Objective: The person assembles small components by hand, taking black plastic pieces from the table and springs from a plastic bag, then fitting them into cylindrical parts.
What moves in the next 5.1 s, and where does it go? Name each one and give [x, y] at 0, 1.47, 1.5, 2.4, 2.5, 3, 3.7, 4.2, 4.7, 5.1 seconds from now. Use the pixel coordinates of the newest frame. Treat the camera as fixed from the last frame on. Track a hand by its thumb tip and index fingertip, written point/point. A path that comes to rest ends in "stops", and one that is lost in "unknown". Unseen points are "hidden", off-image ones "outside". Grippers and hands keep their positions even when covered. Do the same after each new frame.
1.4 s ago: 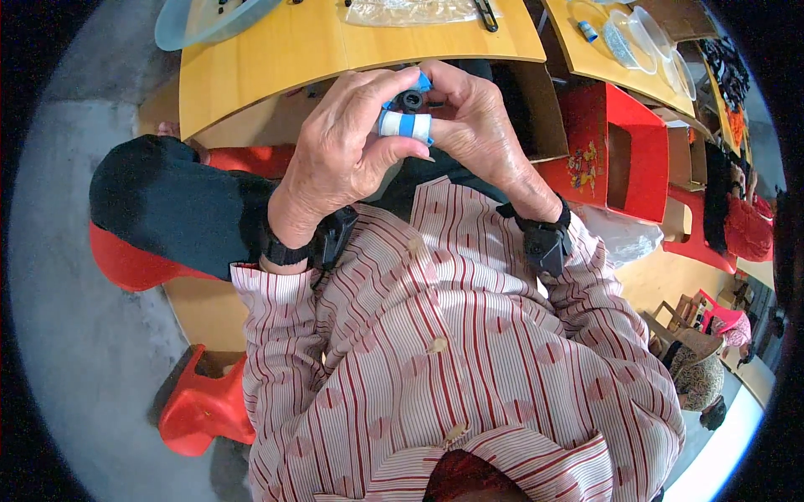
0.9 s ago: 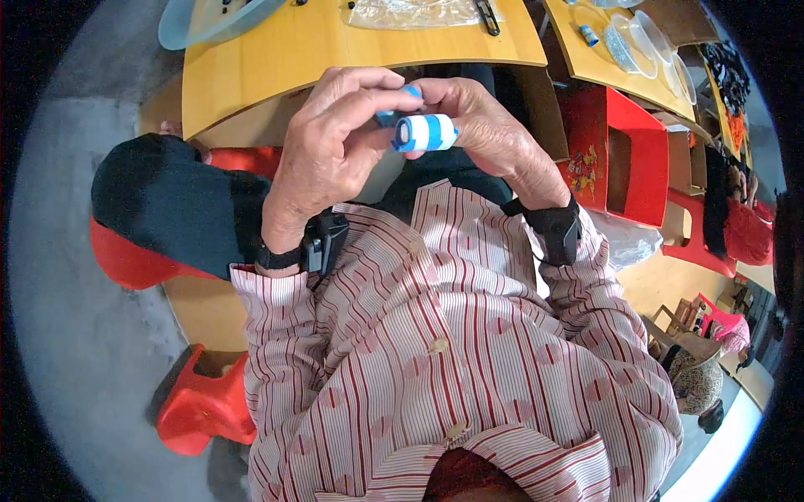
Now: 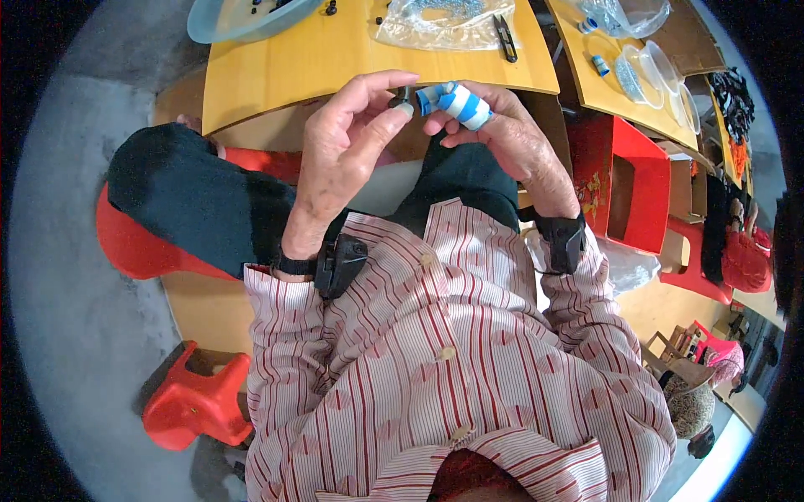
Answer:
black cylindrical plastic assembly: [400, 99] [406, 103] [402, 103] [413, 114] [413, 113] [410, 147] [406, 153] [407, 152] [407, 157] [403, 143]
left hand: [404, 117]/[407, 86] [394, 116]/[398, 89] [393, 116]/[398, 89] [403, 133]/[413, 93] [406, 135]/[413, 92] [405, 155]/[404, 110] [397, 161]/[393, 130] [391, 153]/[392, 134] [397, 149]/[392, 111] [396, 138]/[388, 104]
right hand: [455, 101]/[428, 104] [413, 102]/[405, 69] [413, 103]/[404, 70] [426, 115]/[403, 82] [427, 113]/[404, 75] [431, 134]/[410, 95] [432, 143]/[410, 106] unknown

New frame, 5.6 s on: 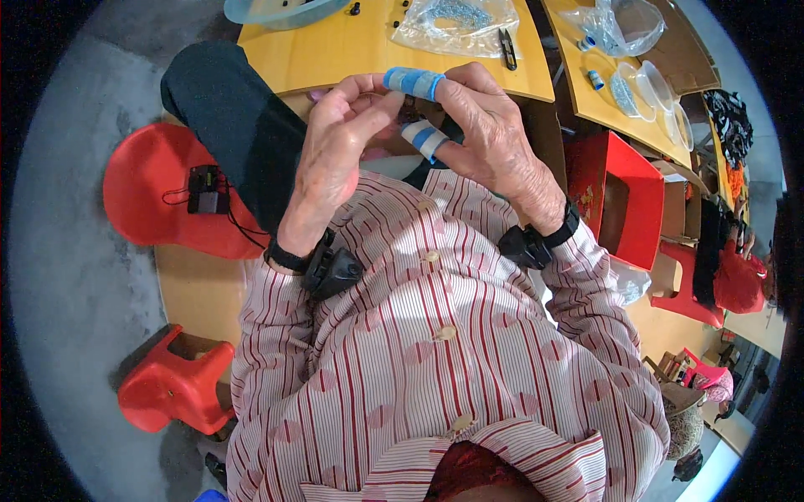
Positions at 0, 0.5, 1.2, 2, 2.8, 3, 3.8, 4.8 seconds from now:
black cylindrical plastic assembly: [408, 112] [413, 115] hidden hidden [426, 121] [425, 121] [422, 127] [418, 140]
left hand: [393, 104]/[394, 85] [404, 106]/[401, 86] [401, 108]/[408, 108] [414, 118]/[418, 120] [411, 118]/[418, 118] [411, 121]/[415, 123] [409, 125]/[413, 126] [429, 186]/[436, 103]
right hand: [431, 133]/[405, 78] [435, 136]/[404, 76] [430, 137]/[403, 77] [442, 141]/[424, 98] [434, 142]/[434, 103] [428, 144]/[431, 104] [431, 148]/[423, 110] [420, 165]/[424, 127]

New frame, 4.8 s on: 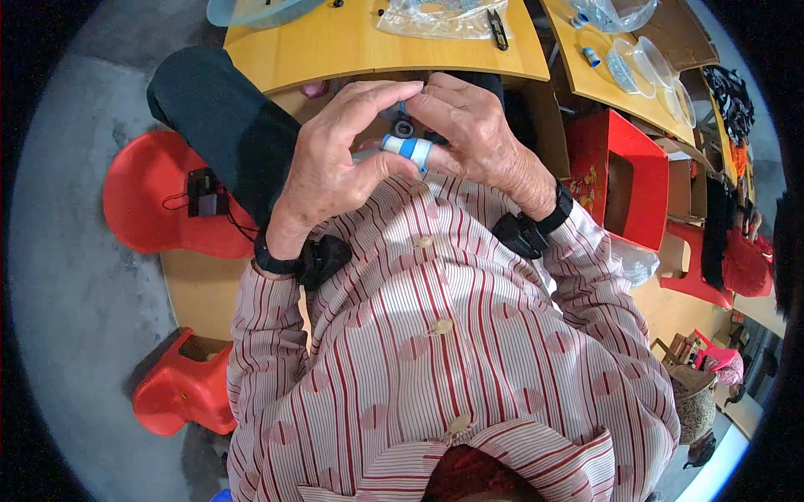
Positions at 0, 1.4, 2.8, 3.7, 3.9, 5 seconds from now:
left hand: [417, 173]/[416, 87] [358, 170]/[358, 142] [363, 177]/[356, 153] [362, 178]/[351, 172] [363, 175]/[346, 175] [359, 182]/[352, 170]
right hand: [407, 152]/[408, 113] [523, 127]/[518, 114] [451, 126]/[444, 119] stops

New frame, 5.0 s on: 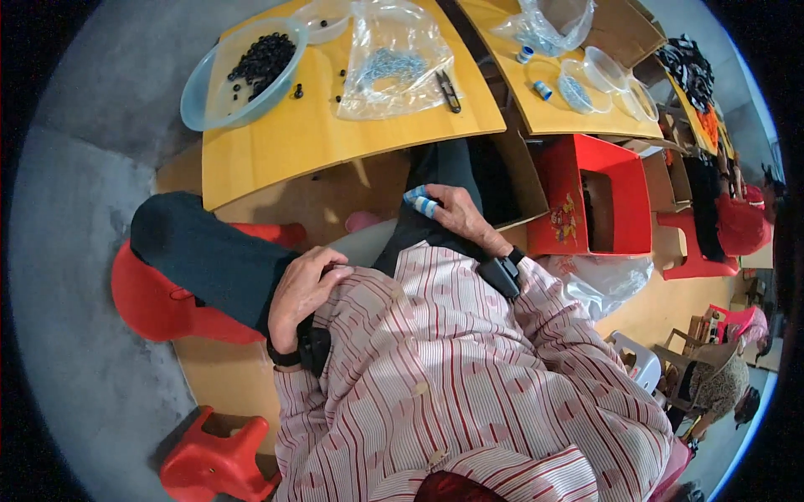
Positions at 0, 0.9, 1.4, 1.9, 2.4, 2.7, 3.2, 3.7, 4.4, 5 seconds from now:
left hand: [347, 272]/[339, 261] [344, 272]/[340, 261] [347, 271]/[342, 261] [347, 272]/[341, 262] [349, 272]/[342, 261] [350, 267]/[348, 248] [341, 180]/[358, 190] [328, 167]/[343, 171] [330, 172]/[329, 170] [347, 172]/[351, 168]
right hand: [420, 203]/[414, 196] [419, 204]/[415, 196] [421, 202]/[415, 195] [421, 202]/[415, 195] [416, 199]/[410, 193] [366, 151]/[352, 139] [315, 106]/[299, 96] [321, 119]/[306, 110] [362, 170]/[343, 140] [420, 114]/[411, 97]

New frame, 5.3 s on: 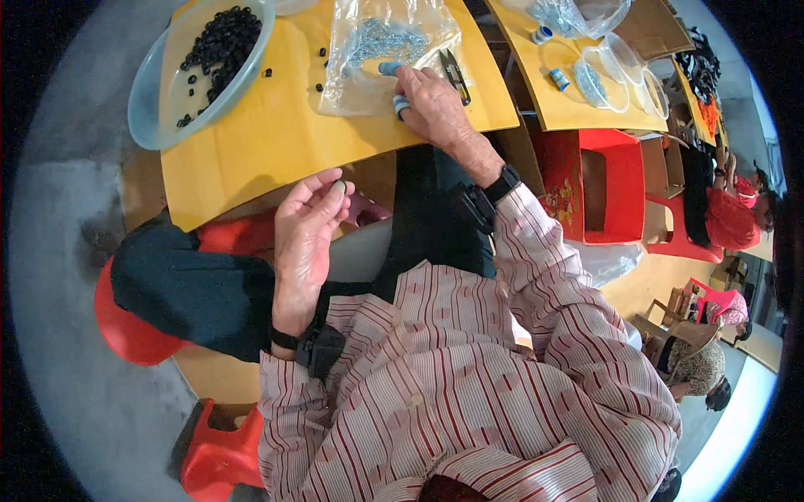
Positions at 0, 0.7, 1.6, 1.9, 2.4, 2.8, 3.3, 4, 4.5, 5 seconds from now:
black cylindrical plastic shell: [343, 187] [345, 190] [361, 194] [356, 186] [352, 187] [350, 187] [348, 188] [343, 185] stops
clear plastic bag of springs: [387, 50] [387, 50] [387, 50] [387, 50] [387, 50] [387, 50] [386, 38] [393, 26] [383, 43] [384, 42]
small metal spring: hidden [385, 190] [361, 236] [349, 232] hidden hidden hidden hidden hidden hidden
left hand: [337, 190]/[337, 175] [331, 235]/[340, 197] [351, 238]/[350, 207] [345, 231]/[342, 196] [336, 222]/[335, 197] [342, 220]/[342, 199] [342, 222]/[340, 201] [337, 220]/[337, 198] [334, 216]/[334, 195] [330, 217]/[330, 195]
right hand: [410, 100]/[403, 80] [410, 187]/[390, 132] [389, 228]/[378, 216] [383, 222]/[339, 197] [383, 239]/[334, 231] [369, 156]/[344, 137] [348, 106]/[318, 90] [393, 71]/[403, 62] [335, 137]/[307, 115] [351, 110]/[335, 83]

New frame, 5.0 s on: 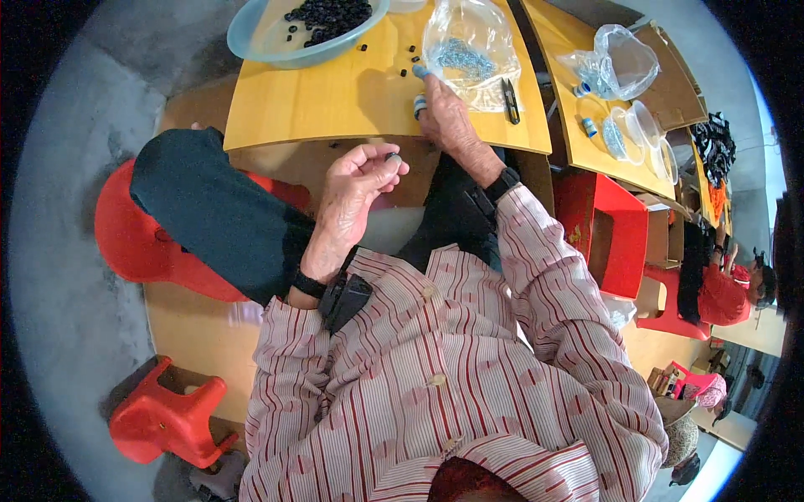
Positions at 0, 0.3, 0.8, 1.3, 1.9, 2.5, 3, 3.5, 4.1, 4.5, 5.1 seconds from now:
black cylindrical plastic shell: [393, 157] [394, 158] [394, 163] [394, 157] [391, 156] [391, 154] [389, 154] [388, 154] [386, 150] [376, 139] [378, 137]
small black plastic piece: [415, 59] [415, 59] [415, 59] [415, 59] [415, 59] [415, 59] [415, 59] [370, 78] [383, 109] [396, 143] [393, 146]
left hand: [394, 163]/[396, 150] [395, 163]/[396, 151] [396, 167]/[397, 156] [397, 161]/[397, 150] [394, 162]/[394, 150] [392, 159]/[395, 148] [391, 160]/[394, 149] [392, 158]/[393, 148] [388, 155]/[389, 143] [378, 146]/[376, 133] [377, 137]/[379, 126]
right hand: [422, 102]/[418, 76] [408, 91]/[416, 63] [379, 68]/[404, 41] [344, 90]/[351, 67] [402, 76]/[397, 54] [393, 91]/[374, 65] [395, 81]/[374, 58] [380, 78]/[361, 62] [399, 72]/[391, 53] [402, 146]/[387, 112] [404, 155]/[398, 121]

